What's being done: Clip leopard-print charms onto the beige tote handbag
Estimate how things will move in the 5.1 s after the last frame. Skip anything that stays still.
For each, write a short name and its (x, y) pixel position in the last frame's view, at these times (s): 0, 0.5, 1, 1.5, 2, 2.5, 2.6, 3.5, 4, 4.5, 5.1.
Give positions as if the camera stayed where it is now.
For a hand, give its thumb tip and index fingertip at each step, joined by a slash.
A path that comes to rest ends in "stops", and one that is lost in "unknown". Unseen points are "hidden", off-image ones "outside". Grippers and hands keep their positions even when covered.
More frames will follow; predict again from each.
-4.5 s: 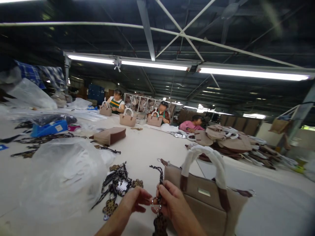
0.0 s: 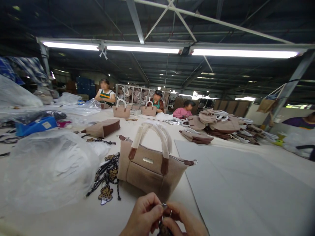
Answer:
beige tote handbag: (149, 169) (149, 169) (147, 172) (147, 174) (144, 174) (148, 175) (146, 174) (147, 171) (152, 171) (150, 174) (149, 174)
leopard-print charm with braided cord: (164, 223) (158, 206) (158, 191) (158, 179) (163, 180) (171, 181) (171, 182) (167, 178) (165, 176) stops
left hand: (167, 204)/(160, 214) (161, 187)/(157, 195) (167, 162)/(167, 155) (169, 157)/(169, 155) (166, 158)/(165, 159) (166, 163)/(164, 169) (167, 169)/(164, 178) (168, 165)/(163, 172) (159, 160)/(160, 161) (171, 154)/(169, 158) (168, 155)/(169, 156)

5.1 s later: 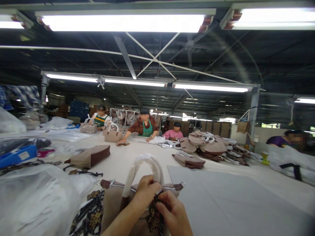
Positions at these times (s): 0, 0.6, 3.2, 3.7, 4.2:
beige tote handbag: (138, 213) (140, 213) (142, 200) stops
bunch of leopard-print charms: (91, 213) (91, 213) (91, 213) (76, 223) (69, 226)

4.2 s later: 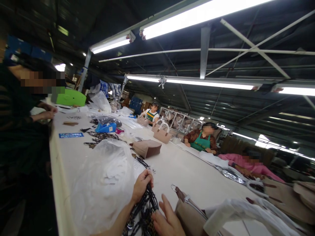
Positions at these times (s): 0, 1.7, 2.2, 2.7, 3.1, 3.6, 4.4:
beige tote handbag: (207, 224) (207, 224) (207, 224) (207, 224) outside outside outside
bunch of leopard-print charms: (143, 213) (156, 223) stops
left hand: (152, 175)/(151, 178) outside unknown

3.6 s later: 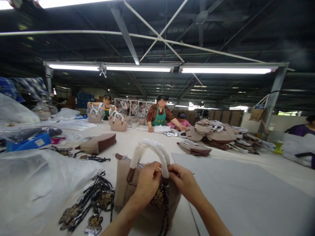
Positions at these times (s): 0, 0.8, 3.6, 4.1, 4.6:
leopard-print charm with braided cord: (159, 198) (159, 198) (159, 198) (168, 204) (166, 199)
left hand: (156, 173)/(161, 174) (152, 183)/(155, 188) (172, 219)/(173, 233) (159, 198)/(164, 195) (162, 197)/(164, 193)
right hand: (170, 173)/(167, 176) (167, 190)/(163, 191) (187, 230)/(177, 210) (176, 199)/(173, 207) (173, 198)/(169, 205)

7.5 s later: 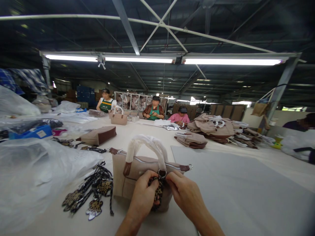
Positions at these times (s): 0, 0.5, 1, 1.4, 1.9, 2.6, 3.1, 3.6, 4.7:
beige tote handbag: (145, 182) (145, 182) (146, 183) (145, 184) (145, 184) (144, 183) (145, 187) (147, 189) (144, 189)
leopard-print charm with braided cord: (157, 191) (160, 190) (161, 194) (162, 195) (160, 193) (160, 192) (164, 199) stops
left hand: (158, 181)/(160, 180) (159, 181)/(160, 178) (157, 189)/(158, 185) (155, 179)/(158, 186) (151, 177)/(155, 183) (152, 168)/(152, 176) (154, 178)/(155, 178) (154, 183)/(161, 183) (162, 186)/(158, 187)
right hand: (169, 178)/(167, 185) (167, 179)/(165, 185) (168, 182)/(162, 172) (168, 183)/(161, 174) (169, 184)/(161, 174) (167, 173)/(166, 174) (166, 174)/(165, 178) (167, 177)/(164, 178) (165, 179)/(166, 182)

